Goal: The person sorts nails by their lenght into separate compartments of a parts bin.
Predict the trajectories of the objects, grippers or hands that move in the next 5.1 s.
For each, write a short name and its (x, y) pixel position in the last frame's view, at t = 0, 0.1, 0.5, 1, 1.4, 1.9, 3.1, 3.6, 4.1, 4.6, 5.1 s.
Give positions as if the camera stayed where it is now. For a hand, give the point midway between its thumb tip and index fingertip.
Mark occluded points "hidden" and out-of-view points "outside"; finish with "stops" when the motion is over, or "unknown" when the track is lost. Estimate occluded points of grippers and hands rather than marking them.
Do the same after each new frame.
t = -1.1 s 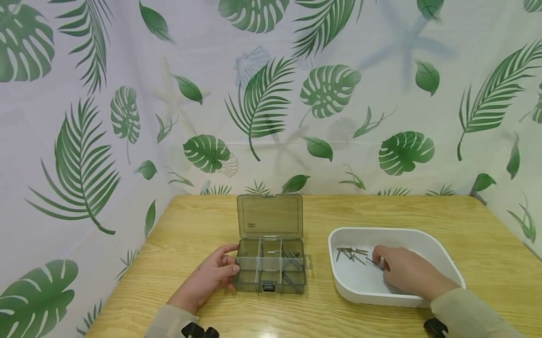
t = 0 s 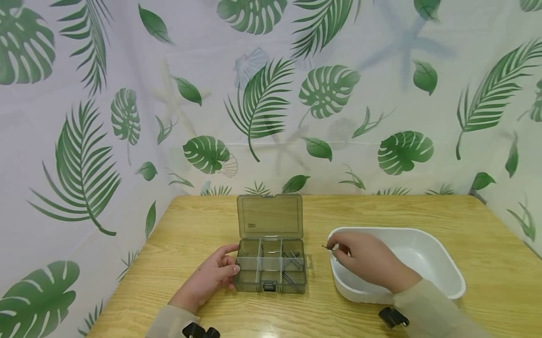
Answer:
metal nail: (326, 248) (320, 247) (299, 241) (296, 241) hidden hidden hidden hidden hidden hidden hidden
metal nail: hidden hidden hidden hidden hidden hidden hidden (355, 257) (362, 273) (364, 271) (353, 259)
right hand: (333, 243) (327, 243) (308, 238) (301, 237) (314, 236) (333, 238) (356, 258) (358, 259) (366, 267) (369, 263) (353, 251)

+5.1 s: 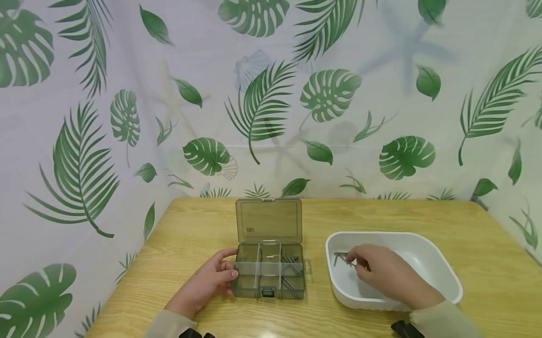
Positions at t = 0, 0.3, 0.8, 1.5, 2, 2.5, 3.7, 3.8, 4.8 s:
metal nail: (352, 265) (326, 262) (285, 268) hidden hidden hidden hidden hidden hidden
metal nail: hidden hidden (358, 258) (358, 258) (358, 258) (358, 258) (365, 273) (366, 276) (366, 278)
right hand: (353, 256) (329, 253) (291, 259) (282, 258) (310, 248) (347, 248) (365, 265) (367, 265) (357, 260)

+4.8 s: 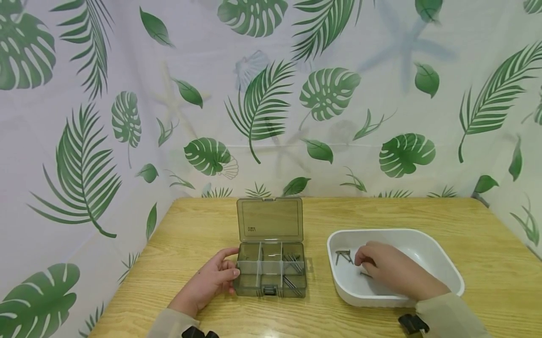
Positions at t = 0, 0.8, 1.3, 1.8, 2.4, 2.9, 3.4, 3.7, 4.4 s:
metal nail: (359, 264) (318, 259) (283, 257) (270, 253) hidden hidden hidden hidden hidden
right hand: (359, 257) (322, 251) (292, 249) (279, 246) (282, 246) (314, 247) (355, 255) (363, 265) (369, 270)

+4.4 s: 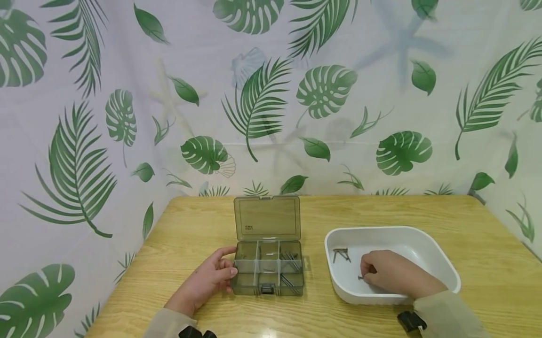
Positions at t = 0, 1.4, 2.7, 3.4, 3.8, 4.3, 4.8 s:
metal nail: (362, 278) (290, 262) hidden hidden hidden hidden hidden
right hand: (366, 268) (296, 253) (301, 247) (343, 244) (350, 252) (348, 256) (360, 263)

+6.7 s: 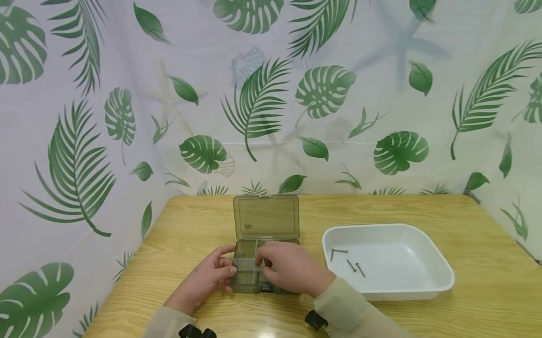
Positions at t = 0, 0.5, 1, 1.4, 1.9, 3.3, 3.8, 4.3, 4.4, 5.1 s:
metal nail: (258, 267) (252, 271) (246, 275) stops
metal nail: (361, 269) (361, 269) (361, 269) (361, 269) (361, 269) (364, 269) (348, 253) (316, 247) (307, 246) (251, 256)
right hand: (269, 259) (257, 257) (280, 248) (321, 240) (354, 256) (365, 259) (347, 248) (317, 241) (310, 240) (259, 249)

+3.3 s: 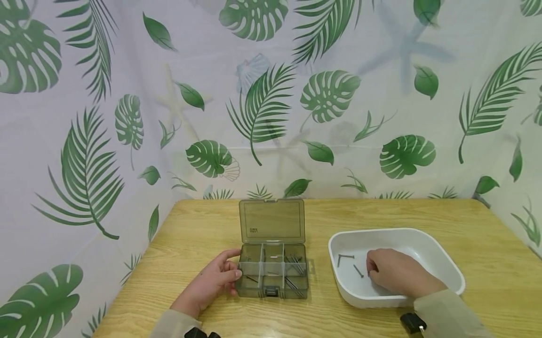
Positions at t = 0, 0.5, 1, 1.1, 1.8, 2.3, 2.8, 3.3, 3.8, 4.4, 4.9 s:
metal nail: (370, 274) (355, 258) (321, 251) (312, 250) (256, 259) (249, 283) stops
right hand: (371, 264) (353, 252) (322, 245) (315, 244) (265, 252) (261, 257) (286, 251) (336, 248) (355, 262) (362, 267) (358, 261)

